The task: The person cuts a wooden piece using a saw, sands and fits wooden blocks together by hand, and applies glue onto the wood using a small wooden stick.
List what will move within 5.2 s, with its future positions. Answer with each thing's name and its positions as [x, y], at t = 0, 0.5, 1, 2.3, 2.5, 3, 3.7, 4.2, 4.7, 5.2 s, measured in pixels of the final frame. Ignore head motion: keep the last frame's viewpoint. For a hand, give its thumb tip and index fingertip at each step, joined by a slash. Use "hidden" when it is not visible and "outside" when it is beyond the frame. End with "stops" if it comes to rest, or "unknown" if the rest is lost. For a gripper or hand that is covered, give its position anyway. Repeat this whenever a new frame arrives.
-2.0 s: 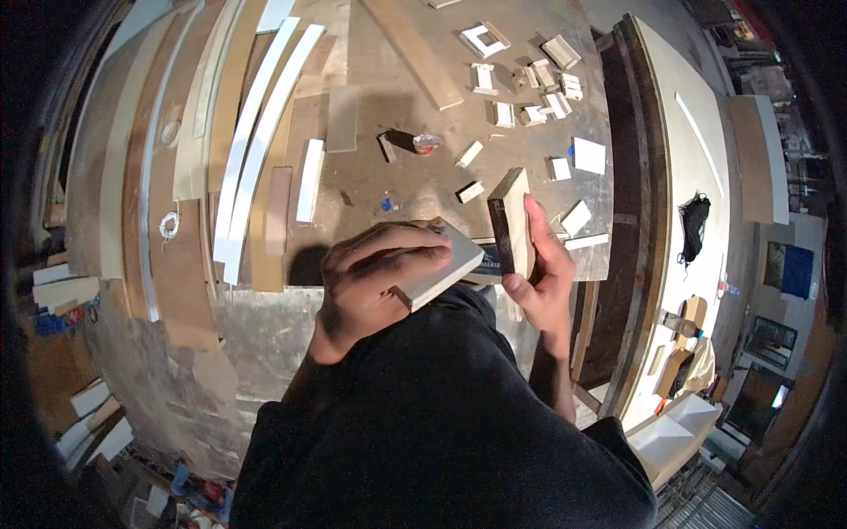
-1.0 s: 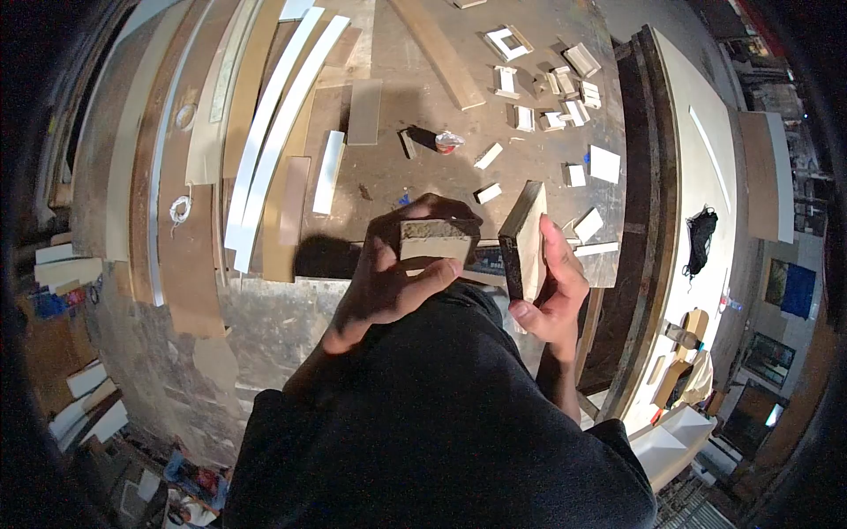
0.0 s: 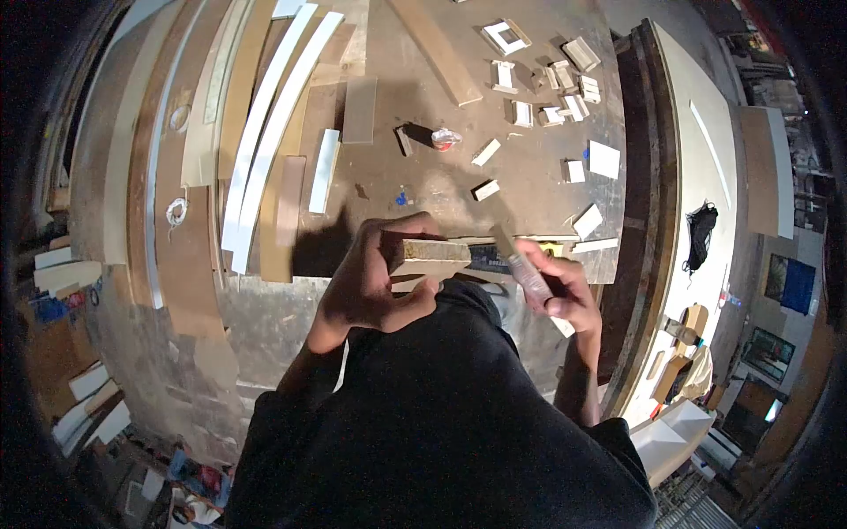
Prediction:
small plywood block with one white face: [431, 258] [452, 258] [457, 248] [444, 246] [434, 249] [425, 250] [436, 268] [446, 296] [451, 312] [414, 241]
wooden sanding block with dark sandpaper: [529, 275] [540, 269] [508, 268] [505, 255] [515, 260] [487, 257] [504, 260] [516, 243] [484, 254] [511, 237]
left hand: [438, 298]/[440, 256] [469, 306]/[466, 227] [468, 269]/[454, 208] [441, 256]/[457, 200] [437, 252]/[451, 199] [465, 294]/[448, 216] [394, 243]/[464, 209] [424, 255]/[479, 263] [429, 253]/[466, 268] [375, 195]/[425, 189]
right hand: [543, 311]/[521, 253] [593, 291]/[508, 249] [510, 321]/[509, 243] [510, 311]/[512, 230] [512, 294]/[513, 235] [494, 302]/[498, 230] [494, 328]/[525, 227] [522, 296]/[530, 215] [495, 316]/[497, 222] [506, 286]/[529, 209]

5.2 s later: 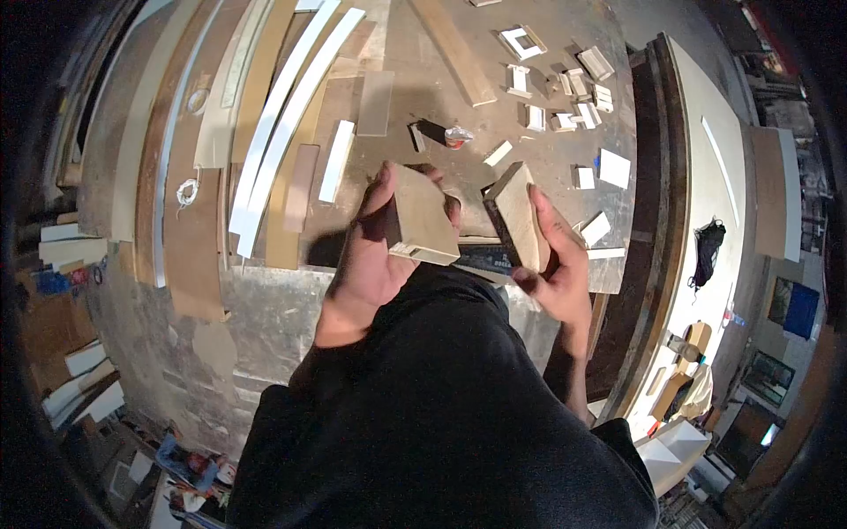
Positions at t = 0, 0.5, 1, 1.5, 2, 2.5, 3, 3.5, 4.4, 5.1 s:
small plywood block with one white face: [421, 216] [411, 207] [424, 203] [421, 211] [401, 232] [409, 212] [437, 251] [432, 251] [402, 226] [413, 224]
wooden sanding block with dark sandpaper: [517, 222] [503, 235] [508, 236] [545, 216] [478, 245] [508, 239] [496, 232] [514, 224] [529, 229] [500, 221]
left hand: [386, 166]/[435, 166] [387, 177]/[406, 165] [392, 189]/[405, 171] [460, 289]/[375, 142] [373, 308]/[393, 156] [318, 195]/[407, 132] [460, 266]/[448, 235] [448, 275]/[455, 248] [421, 248]/[413, 239] [442, 243]/[431, 227]
right hand: [511, 273]/[536, 194] [486, 309]/[524, 204] [474, 299]/[546, 203] [511, 266]/[561, 196] [480, 316]/[495, 214] [499, 302]/[528, 213] [492, 293]/[517, 198] [523, 280]/[521, 201] [529, 277]/[540, 207] [488, 275]/[514, 191]

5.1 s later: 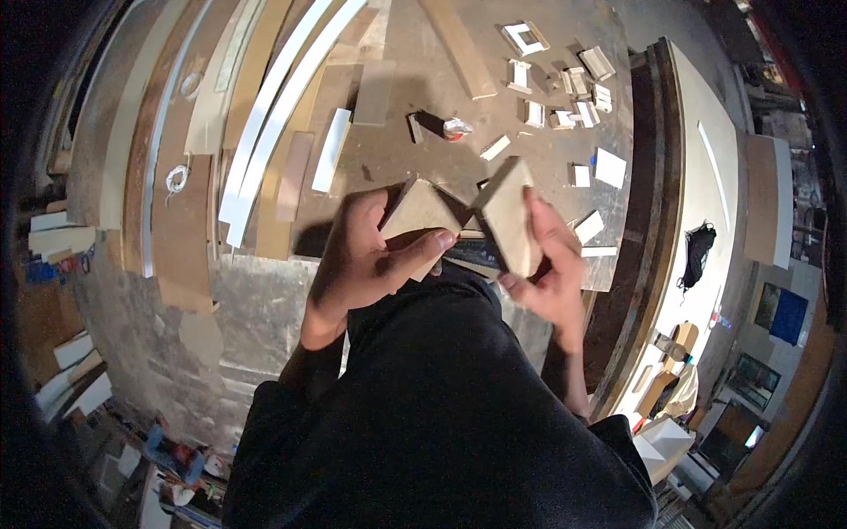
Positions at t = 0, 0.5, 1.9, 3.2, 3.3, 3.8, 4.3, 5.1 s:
small plywood block with one white face: [422, 220] [432, 227] [411, 192] [417, 192] [425, 188] [422, 204] [415, 194] [444, 219]
wooden sanding block with dark sandpaper: [508, 220] [493, 209] [528, 220] [525, 202] [516, 204] [508, 210] [496, 224] [559, 226]
left hand: [452, 241]/[440, 224] [445, 235]/[438, 216] [391, 183]/[392, 158] [396, 187]/[401, 176] [408, 224]/[401, 170] [422, 203]/[416, 167] [439, 206]/[425, 172] [465, 233]/[451, 209]
right hand: [494, 274]/[525, 190] [488, 261]/[506, 187] [500, 258]/[538, 182] [502, 243]/[539, 180] [489, 252]/[536, 179] [471, 274]/[531, 184] [487, 280]/[527, 192] [533, 278]/[568, 201]

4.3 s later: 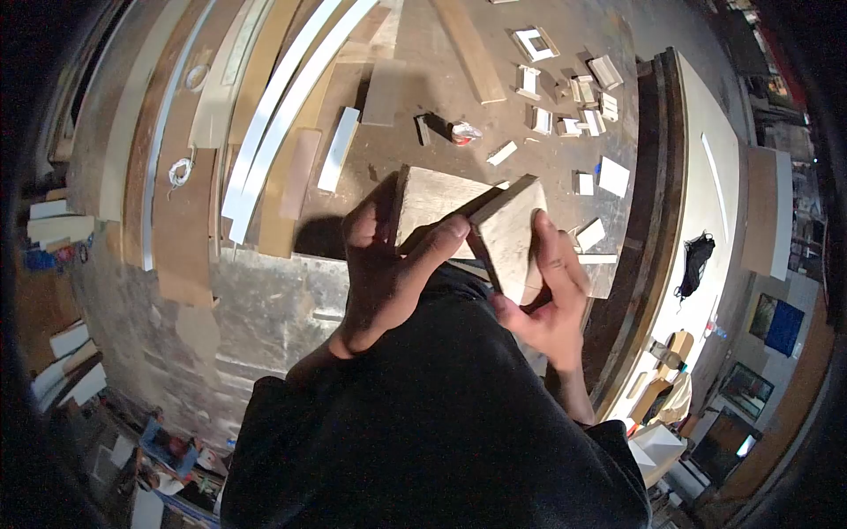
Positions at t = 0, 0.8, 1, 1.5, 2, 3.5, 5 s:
small plywood block with one white face: [437, 208] [465, 233] [484, 251] [490, 266] [470, 250] [455, 268] [467, 273]
wooden sanding block with dark sandpaper: [511, 238] [570, 241] [553, 254] [551, 258] [540, 256] [562, 261] [490, 275]
left hand: [461, 221]/[448, 186] [484, 248]/[472, 224] [481, 255]/[436, 248] [490, 275]/[464, 262] [468, 248]/[422, 235] [458, 296]/[442, 243] [488, 314]/[457, 254]
right hand: [499, 291]/[543, 209] [544, 291]/[579, 216] [529, 314]/[566, 223] [521, 312]/[562, 231] [532, 322]/[549, 230] [546, 316]/[587, 245] [477, 301]/[486, 239]

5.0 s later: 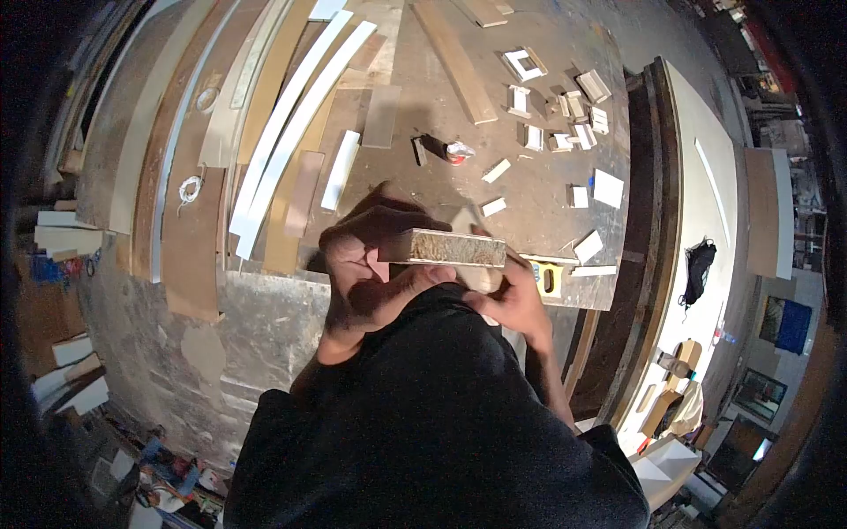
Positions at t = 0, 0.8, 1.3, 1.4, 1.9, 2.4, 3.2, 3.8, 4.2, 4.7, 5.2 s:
small plywood block with one white face: [443, 249] [446, 239] [430, 229] [439, 237] [435, 214] [435, 207] [446, 222] [412, 195] [429, 208] [407, 210] [438, 236]
wooden sanding block with dark sandpaper: [480, 275] [510, 252] [531, 256] [521, 260] [481, 228] [502, 228] [520, 224] [508, 246] [523, 228] [481, 241] [531, 244]
left hand: [464, 284]/[435, 235] [468, 261]/[450, 225] [445, 246]/[429, 226] [455, 264]/[438, 239] [427, 225]/[401, 173] [433, 194]/[414, 166] [434, 214]/[422, 177] [390, 180]/[377, 175] [413, 202]/[389, 177] [401, 211]/[368, 177] [461, 258]/[422, 234]
right hand: [468, 301]/[474, 241] [496, 317]/[520, 228] [513, 310]/[542, 235] [507, 325]/[541, 247] [475, 294]/[499, 208] [491, 274]/[521, 204] [505, 276]/[542, 196] [494, 287]/[526, 222] [484, 271]/[541, 208] [464, 307]/[486, 211] [520, 299]/[545, 212]

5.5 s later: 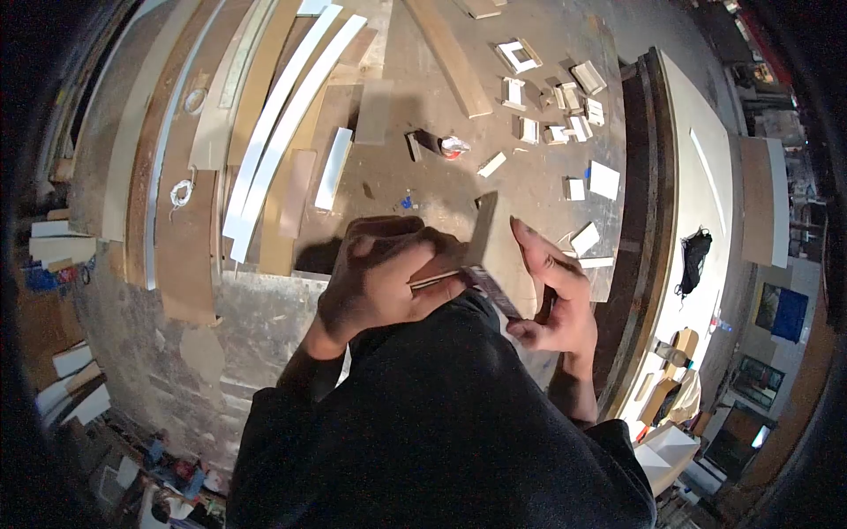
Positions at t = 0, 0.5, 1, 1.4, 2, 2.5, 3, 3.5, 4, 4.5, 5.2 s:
small plywood block with one white face: [439, 267] [471, 242] [447, 241] [462, 243] [459, 241] [462, 272] [497, 293] [481, 266] [473, 245] [486, 229] [446, 217]
wooden sanding block with dark sandpaper: [499, 261] [539, 253] [539, 253] [523, 242] [505, 224] [510, 254] [546, 257] [554, 260] [513, 239] [505, 238] [477, 279]
left hand: [469, 274]/[437, 259] [467, 256]/[451, 235] [461, 252]/[446, 233] [473, 257]/[458, 221] [442, 212]/[461, 219] [485, 277]/[471, 260] [502, 315]/[480, 289] [477, 275]/[465, 255] [451, 208]/[492, 182] [477, 228]/[482, 148] [441, 205]/[450, 160]
right hand: [505, 325]/[517, 229] [527, 317]/[554, 232] [526, 310]/[561, 235] [520, 290]/[530, 224] [487, 280]/[516, 206] [503, 322]/[527, 231] [530, 302]/[552, 234] [529, 312]/[573, 240] [503, 295]/[538, 219] [498, 288]/[527, 205] [477, 312]/[494, 225]

